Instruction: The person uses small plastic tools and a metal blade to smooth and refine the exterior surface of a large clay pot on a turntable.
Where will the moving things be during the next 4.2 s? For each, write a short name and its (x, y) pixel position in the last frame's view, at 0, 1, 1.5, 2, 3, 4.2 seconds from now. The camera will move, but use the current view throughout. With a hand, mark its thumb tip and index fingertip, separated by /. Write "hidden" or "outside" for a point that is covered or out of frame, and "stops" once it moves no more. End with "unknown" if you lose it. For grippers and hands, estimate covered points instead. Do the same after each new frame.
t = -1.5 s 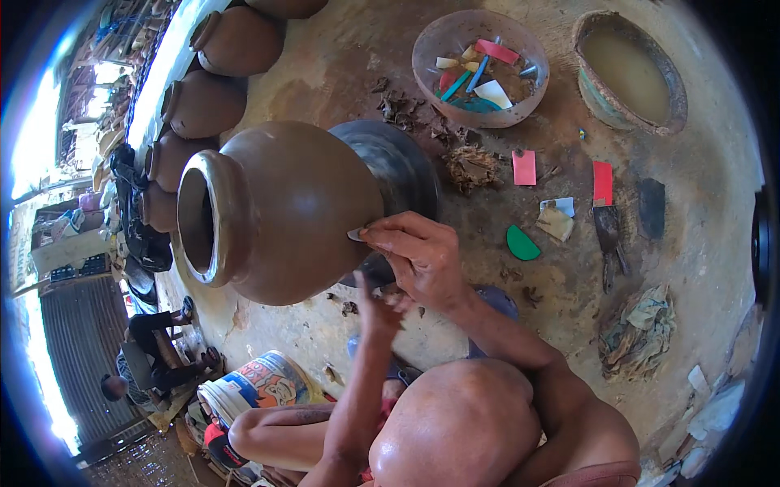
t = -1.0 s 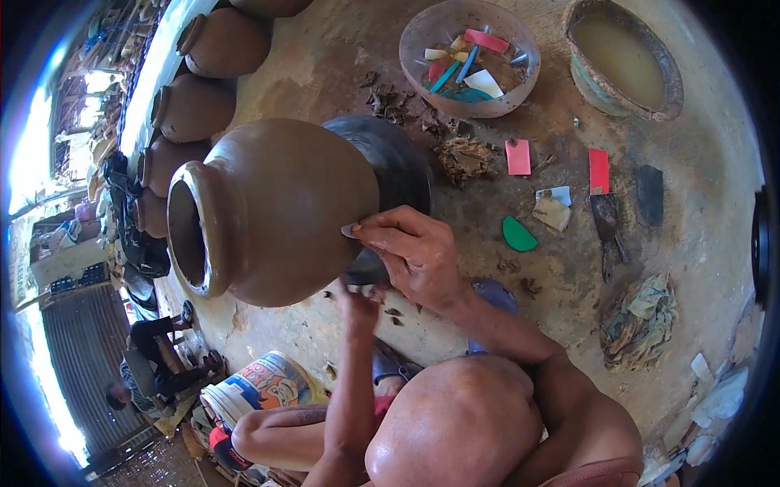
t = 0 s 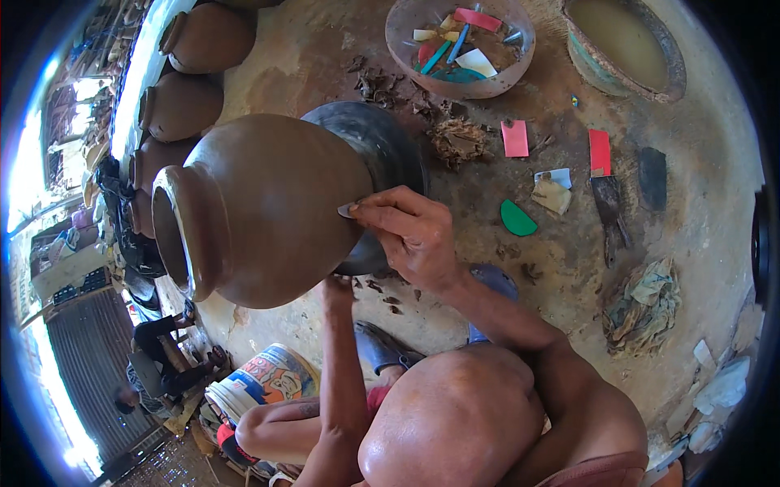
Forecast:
large wet brown clay pot: (264, 212) (264, 213) (266, 209) (265, 210) (267, 208) (288, 197)
dark round pottery turntable: (368, 175) (371, 174) (375, 171) (374, 173) (371, 171) (391, 193)
small thin grey scraper: (347, 211) (354, 199) (365, 176) (366, 181) (358, 176) (351, 135)
left hand: (322, 255)/(339, 242) (342, 259)/(362, 251) (373, 257)/(394, 255) (371, 258)/(392, 253) (308, 238)/(314, 223) (335, 240)/(340, 229)
right hand: (376, 219)/(359, 210) (386, 208)/(365, 199) (391, 187)/(376, 174) (398, 193)/(379, 180) (387, 188)/(376, 173) (368, 142)/(358, 133)

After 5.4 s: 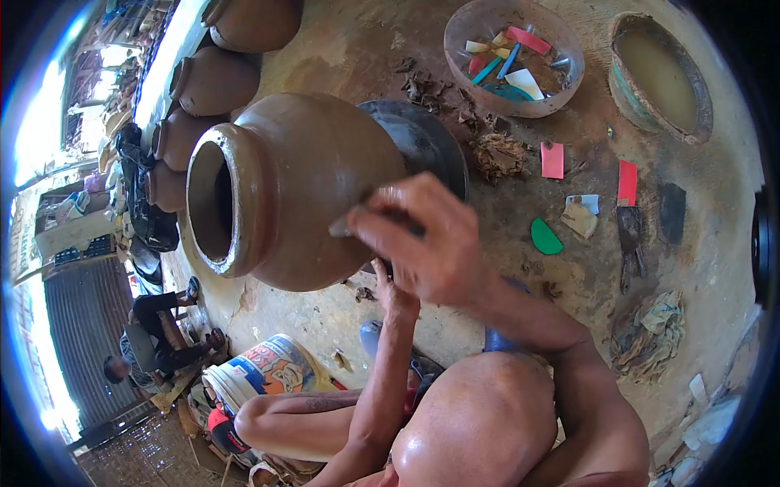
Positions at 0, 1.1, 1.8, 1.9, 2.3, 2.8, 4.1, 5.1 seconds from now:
large wet brown clay pot: (292, 192) (286, 198) (280, 199) (277, 197) (276, 196) (280, 198) stops
dark round pottery turntable: (407, 168) (400, 183) (396, 176) (394, 176) (396, 176) (402, 176) (397, 183) (405, 173)
small thin grey scraper: (341, 228) (397, 162) (402, 178) (400, 175) (398, 189) (400, 199) (382, 158) (363, 213)
left hand: (373, 255)/(387, 240) (391, 258)/(414, 255) (349, 248)/(368, 244) (338, 246)/(355, 240) (351, 251)/(373, 249) (365, 257)/(378, 255) (357, 251)/(353, 237) (360, 257)/(368, 246)
right hand: (377, 235)/(359, 219) (427, 168)/(417, 158) (428, 185)/(421, 173) (423, 186)/(416, 175) (421, 199)/(413, 187) (423, 206)/(415, 195) (406, 165)/(399, 154) (401, 225)/(390, 212)

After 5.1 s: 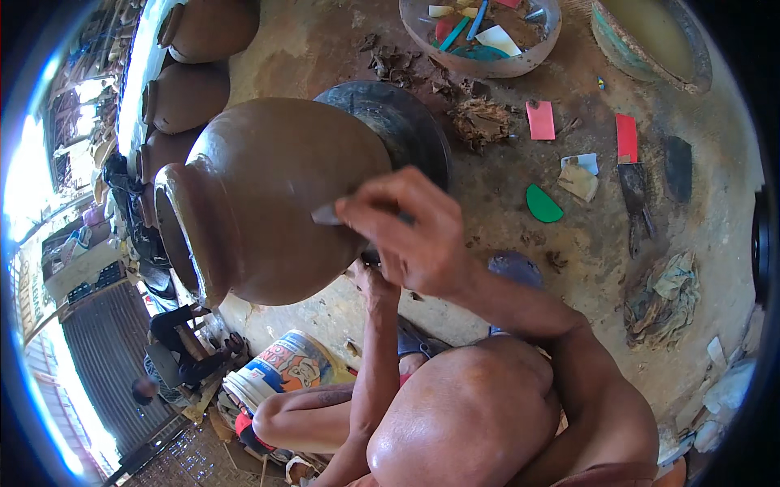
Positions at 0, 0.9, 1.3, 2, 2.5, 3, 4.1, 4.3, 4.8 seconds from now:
large wet brown clay pot: (271, 202) (274, 198) (250, 205) (268, 197) (274, 202) (270, 200) (271, 203) (264, 207) (260, 203)
dark round pottery turntable: (390, 153) (393, 156) (369, 178) (384, 159) (391, 156) (388, 157) (388, 162) (380, 164) (380, 169)
small thin grey scraper: (327, 214) (378, 176) (341, 109) (371, 171) (382, 185) (388, 176) (396, 167) (387, 164) (380, 156)
left hand: (355, 246)/(364, 232) (351, 232)/(349, 216) (324, 232)/(327, 217) (376, 244)/(396, 238) (373, 245)/(390, 239) (382, 245)/(403, 241) (351, 240)/(362, 233) (365, 247)/(389, 242) (373, 249)/(395, 244)
right hand: (370, 220)/(354, 210) (406, 186)/(399, 175) (378, 119)/(369, 109) (391, 177)/(383, 167) (407, 192)/(395, 180) (411, 186)/(401, 174) (419, 182)/(397, 167) (417, 176)/(400, 164) (403, 173)/(391, 158)

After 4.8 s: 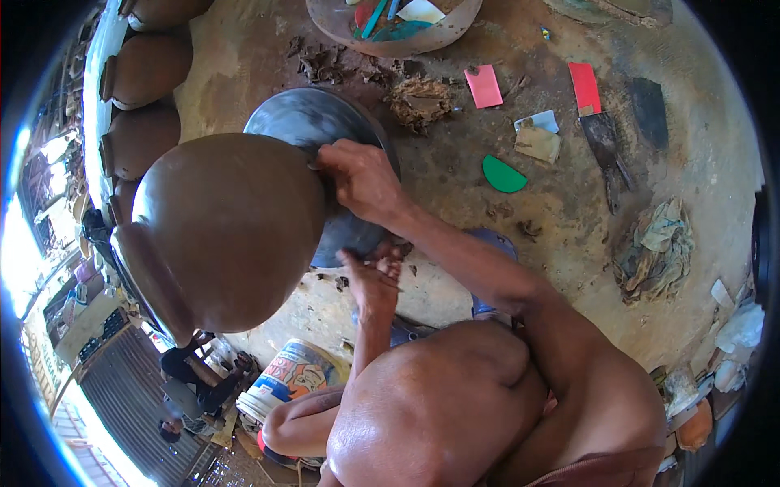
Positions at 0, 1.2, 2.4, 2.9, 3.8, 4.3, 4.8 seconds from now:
small thin grey scraper: (313, 166) (308, 155) (318, 150) (314, 171) (287, 151) (319, 176) (328, 176)
left hand: (337, 253)/(361, 242) (294, 259)/(313, 246) (335, 253)/(362, 240) (287, 255)/(301, 246) (289, 242)/(295, 228) (331, 254)/(355, 246) (337, 251)/(365, 241)
right hand: (342, 175)/(324, 164) (333, 160)/(318, 149) (345, 166)/(326, 152) (336, 183)/(321, 171) (315, 148)/(297, 142) (343, 183)/(324, 174) (355, 182)/(334, 174)

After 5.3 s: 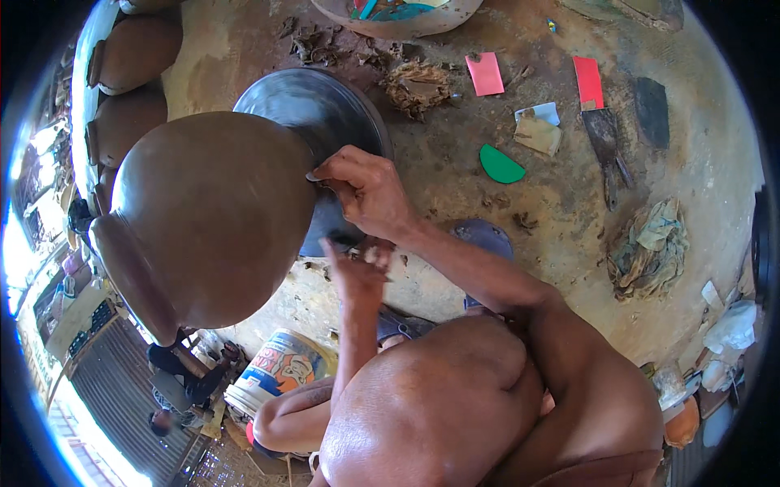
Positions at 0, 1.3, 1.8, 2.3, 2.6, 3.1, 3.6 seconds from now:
large wet brown clay pot: (205, 222) (185, 234) (198, 237) (204, 231) (203, 231) (197, 228) (197, 228)
dark round pottery turntable: (318, 149) (303, 149) (312, 153) (316, 155) (309, 159) (314, 183) (314, 183)
small thin grey scraper: (312, 177) (313, 182) (317, 190) (312, 195) (335, 175) (419, 68) (447, 96)
left hand: (313, 244)/(341, 234) (334, 235)/(362, 228) (312, 243)/(339, 229) (280, 232)/(288, 211) (295, 251)/(283, 231) (289, 263)/(286, 247) (277, 293)/(275, 279)
right hand: (342, 184)/(317, 176) (337, 187)/(314, 182) (343, 199)/(318, 193) (343, 204)/(317, 196) (363, 183)/(341, 174) (435, 69)/(430, 57) (457, 86)/(454, 78)

